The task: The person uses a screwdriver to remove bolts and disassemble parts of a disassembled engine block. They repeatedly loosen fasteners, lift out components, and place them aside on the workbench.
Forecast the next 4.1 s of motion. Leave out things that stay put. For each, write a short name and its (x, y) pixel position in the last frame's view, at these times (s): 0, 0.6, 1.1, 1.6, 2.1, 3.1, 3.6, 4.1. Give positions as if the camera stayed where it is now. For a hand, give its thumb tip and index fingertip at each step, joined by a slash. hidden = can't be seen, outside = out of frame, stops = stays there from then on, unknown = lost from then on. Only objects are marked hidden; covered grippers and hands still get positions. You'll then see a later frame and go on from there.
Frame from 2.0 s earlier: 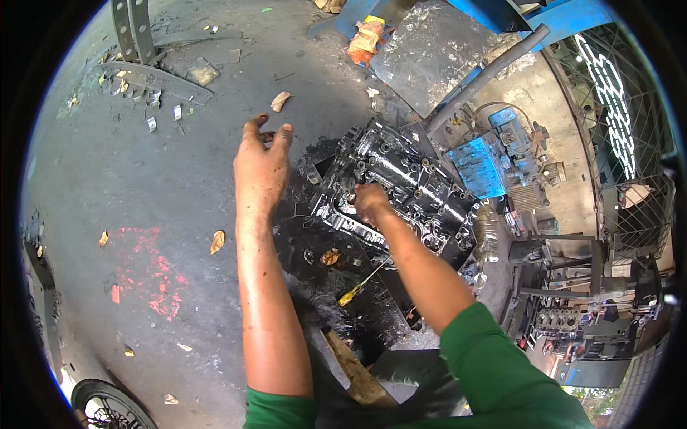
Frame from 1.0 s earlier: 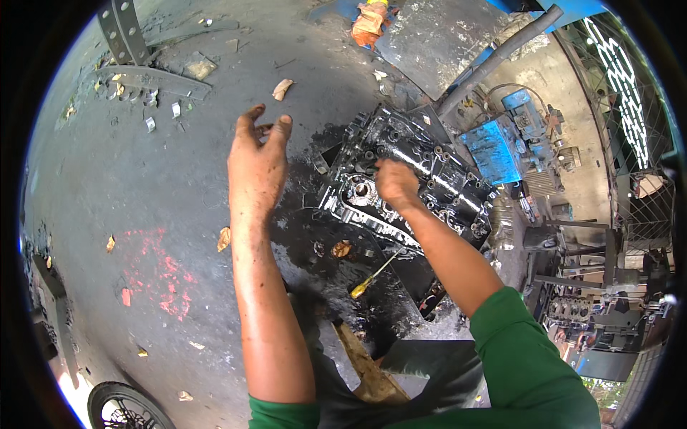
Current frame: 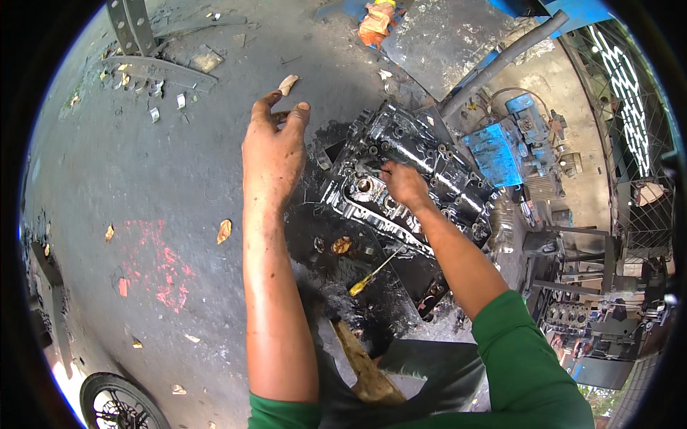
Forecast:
small cleaning brush: (379, 169) (370, 174) (369, 172) (389, 157) (401, 163) (397, 151) (417, 132) (392, 148)
left hand: (305, 106)/(276, 101) (311, 110)/(281, 100) (317, 100)/(289, 92) (292, 105)/(264, 97) (286, 103)/(261, 97) (319, 106)/(293, 95) (303, 106)/(276, 97) (297, 105)/(272, 97)
right hand: (381, 174)/(382, 174) (375, 180)/(380, 178) (366, 179)/(374, 182) (390, 167)/(393, 164) (407, 168)/(410, 167) (400, 155)/(401, 156) (413, 145)/(419, 136) (387, 167)/(392, 157)

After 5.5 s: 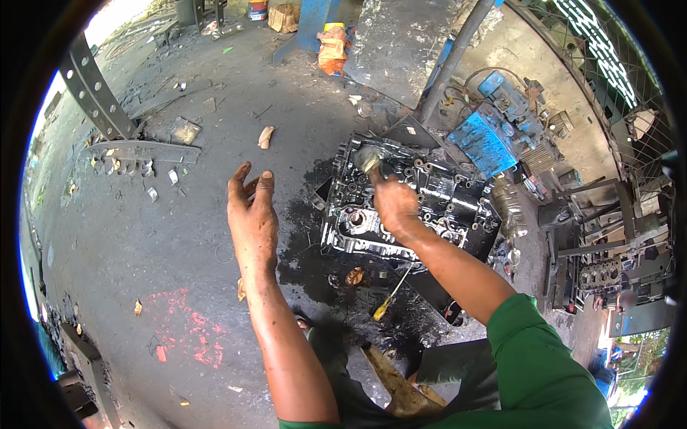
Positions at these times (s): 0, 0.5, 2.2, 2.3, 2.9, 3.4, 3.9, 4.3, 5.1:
small cleaning brush: (372, 167) (375, 161) (399, 157) (398, 157) (411, 157) (404, 156) (403, 156) (401, 156) (392, 152)
left hand: (268, 173)/(249, 166) (273, 171)/(253, 164) (264, 176)/(246, 171) (263, 176)/(244, 171) (250, 180)/(237, 174) (254, 180)/(239, 174) (259, 177)/(244, 171) (266, 177)/(249, 170) (269, 174)/(251, 167)
right hand: (384, 187)/(380, 174) (387, 177)/(376, 159) (406, 162)/(411, 162) (402, 163)/(408, 164) (411, 153)/(417, 164) (414, 163)/(419, 163) (409, 152)/(417, 151) (407, 153)/(422, 154) (402, 153)/(417, 151)

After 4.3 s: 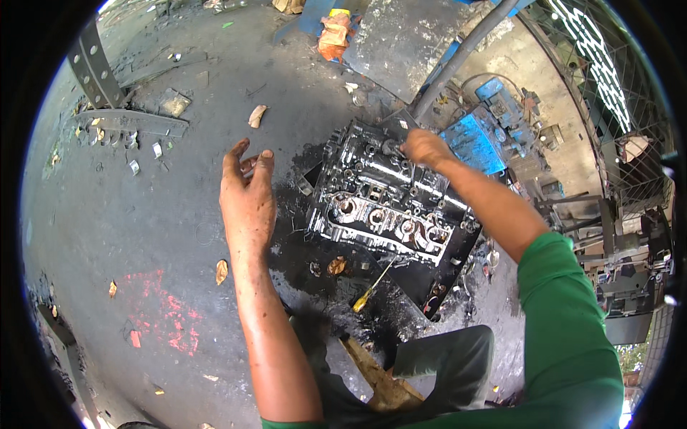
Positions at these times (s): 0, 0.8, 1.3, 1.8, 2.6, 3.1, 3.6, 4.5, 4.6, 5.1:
small cleaning brush: (397, 148) (391, 143) (410, 149) (404, 152) (382, 141) (414, 166) (418, 184) (421, 172) (421, 167) (391, 147)
left hand: (267, 153)/(246, 145) (270, 151)/(249, 142) (279, 151)/(258, 140) (307, 149)/(281, 136) (308, 151)/(285, 138) (296, 146)/(274, 136) (318, 153)/(294, 140) (332, 153)/(306, 138) (339, 153)/(313, 138) (349, 150)/(321, 133)
right hand: (404, 146)/(419, 149) (401, 145)/(415, 145) (418, 149)/(430, 146) (411, 152)/(419, 148) (395, 144)/(403, 144) (421, 171)/(429, 177) (421, 188)/(425, 198) (423, 183)/(427, 194) (427, 181)/(433, 192) (399, 148)/(412, 146)

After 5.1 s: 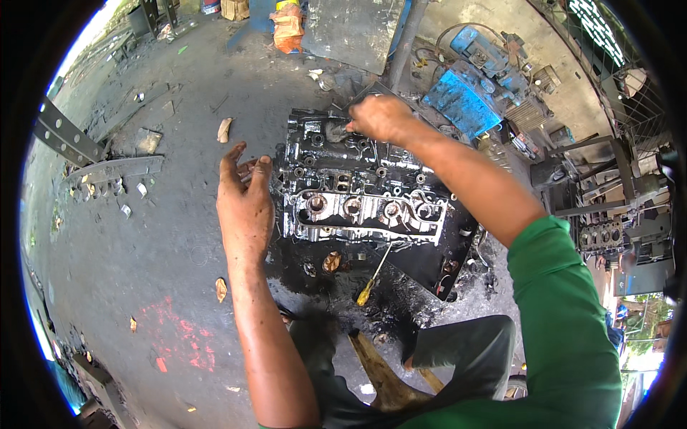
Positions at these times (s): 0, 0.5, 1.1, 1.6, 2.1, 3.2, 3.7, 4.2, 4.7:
yellow-handled screwdriver: (372, 280) (372, 280) (372, 280) (372, 280) (372, 280) (377, 282) (400, 238) (377, 201) (390, 201)
small cleaning brush: (343, 130) (382, 120) (379, 122) (304, 110) (332, 117) (431, 275) stops
left hand: (262, 157)/(240, 146) (253, 164)/(235, 153) (224, 172)/(208, 163) (231, 171)/(214, 161) (256, 152)/(236, 145) (298, 174)/(277, 158) (266, 168)/(244, 156) (224, 177)/(211, 168) (232, 175)/(218, 166)
right hand: (352, 128)/(370, 121) (393, 121)/(411, 121) (381, 125)/(395, 117) (320, 112)/(335, 106) (347, 127)/(360, 124) (369, 291)/(377, 288) (401, 262)/(404, 238) (373, 237)/(384, 220) (389, 233)/(393, 219)

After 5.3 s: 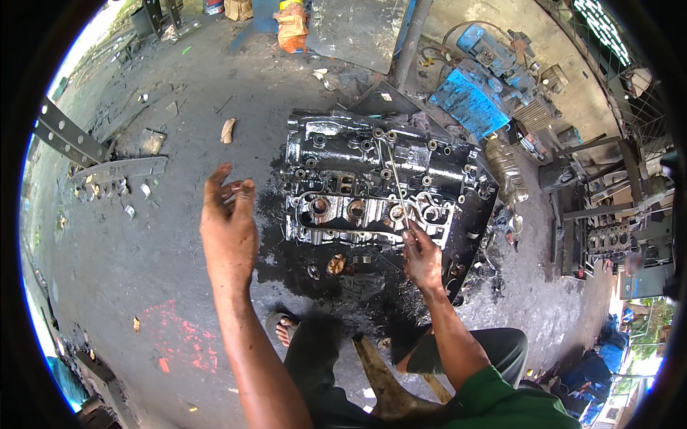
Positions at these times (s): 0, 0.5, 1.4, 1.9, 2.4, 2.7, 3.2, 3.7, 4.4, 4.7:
yellow-handled screwdriver: (401, 201) (408, 197) (406, 198) (382, 195) (366, 195) (389, 193) (389, 195) (405, 196) (414, 195) (405, 196)
left hand: (249, 185)/(232, 170) (416, 221)/(410, 222) (412, 220)/(417, 223) (389, 221)/(386, 223) (376, 226)/(366, 228) (397, 223)/(401, 224) (397, 223)/(401, 228) (413, 214)/(417, 228) (425, 211)/(432, 222) (419, 211)/(421, 220)
right hand: (407, 232)/(406, 222) (420, 235)/(416, 218) (418, 240)/(417, 221) (399, 233)/(383, 224) (380, 233)/(362, 228) (404, 229)/(396, 232) (400, 238)/(394, 237) (422, 235)/(417, 231) (432, 232)/(427, 227) (420, 231)/(417, 226)

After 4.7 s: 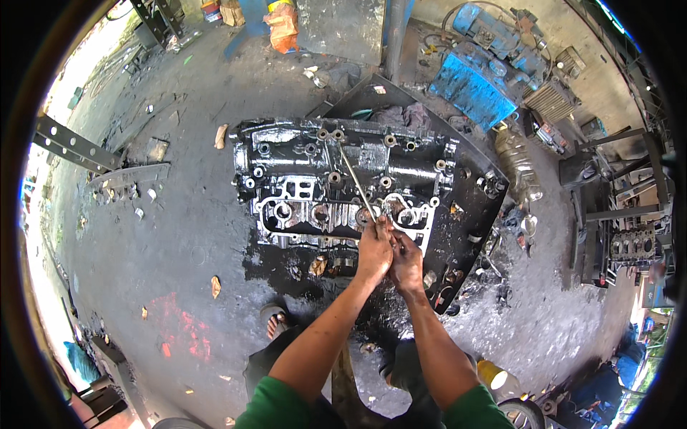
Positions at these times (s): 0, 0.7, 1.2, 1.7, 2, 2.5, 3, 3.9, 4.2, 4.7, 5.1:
yellow-handled screwdriver: (365, 199) (369, 201) (365, 196) (368, 198) (362, 198) (359, 195) (358, 194) (351, 192) (352, 191) (344, 206) (348, 196)
left hand: (384, 215)/(390, 225) (385, 211)/(394, 221) (385, 211)/(393, 226) (388, 211)/(398, 226) (378, 214)/(387, 232) (376, 205)/(391, 221) (375, 202)/(389, 223) (359, 206)/(376, 225) (363, 201)/(379, 221) (355, 215)/(367, 236) (359, 200)/(373, 221)
right hand: (388, 237)/(387, 231) (394, 237)/(398, 231) (393, 237)/(394, 232) (398, 237)/(398, 231) (387, 243)/(388, 235) (388, 230)/(384, 228) (389, 235)/(387, 227) (378, 242)/(382, 230) (379, 239)/(384, 227) (366, 246)/(361, 240) (375, 230)/(375, 229)

